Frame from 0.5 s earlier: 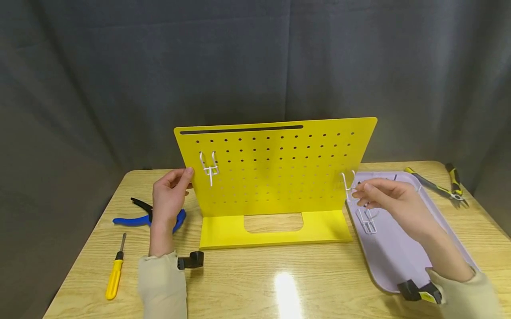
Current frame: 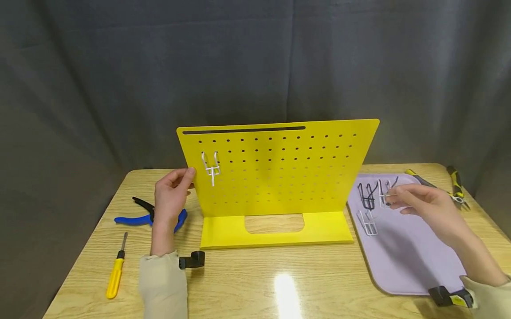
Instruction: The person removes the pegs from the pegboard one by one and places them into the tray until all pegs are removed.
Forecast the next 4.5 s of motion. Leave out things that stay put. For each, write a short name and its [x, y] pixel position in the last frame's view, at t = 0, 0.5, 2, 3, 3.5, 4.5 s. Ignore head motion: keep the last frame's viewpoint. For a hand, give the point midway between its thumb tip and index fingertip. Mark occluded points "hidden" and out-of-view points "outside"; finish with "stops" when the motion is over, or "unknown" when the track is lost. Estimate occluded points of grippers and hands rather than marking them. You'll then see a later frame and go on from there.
white wire peg hook: [385, 193] [392, 216] hidden [390, 220] stops
right hand: [383, 192] [390, 206] [353, 200] [255, 201] [228, 189] [212, 180]

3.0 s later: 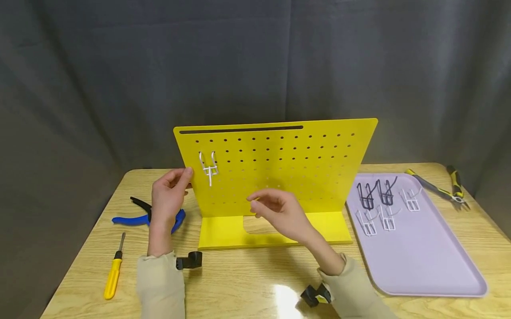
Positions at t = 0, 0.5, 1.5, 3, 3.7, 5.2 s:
white wire peg hook: [209, 167] [209, 167] [209, 167] [245, 190] [302, 192] [416, 214]
right hand: [252, 201] [225, 189] [209, 180] [251, 185] [308, 186] [409, 209]

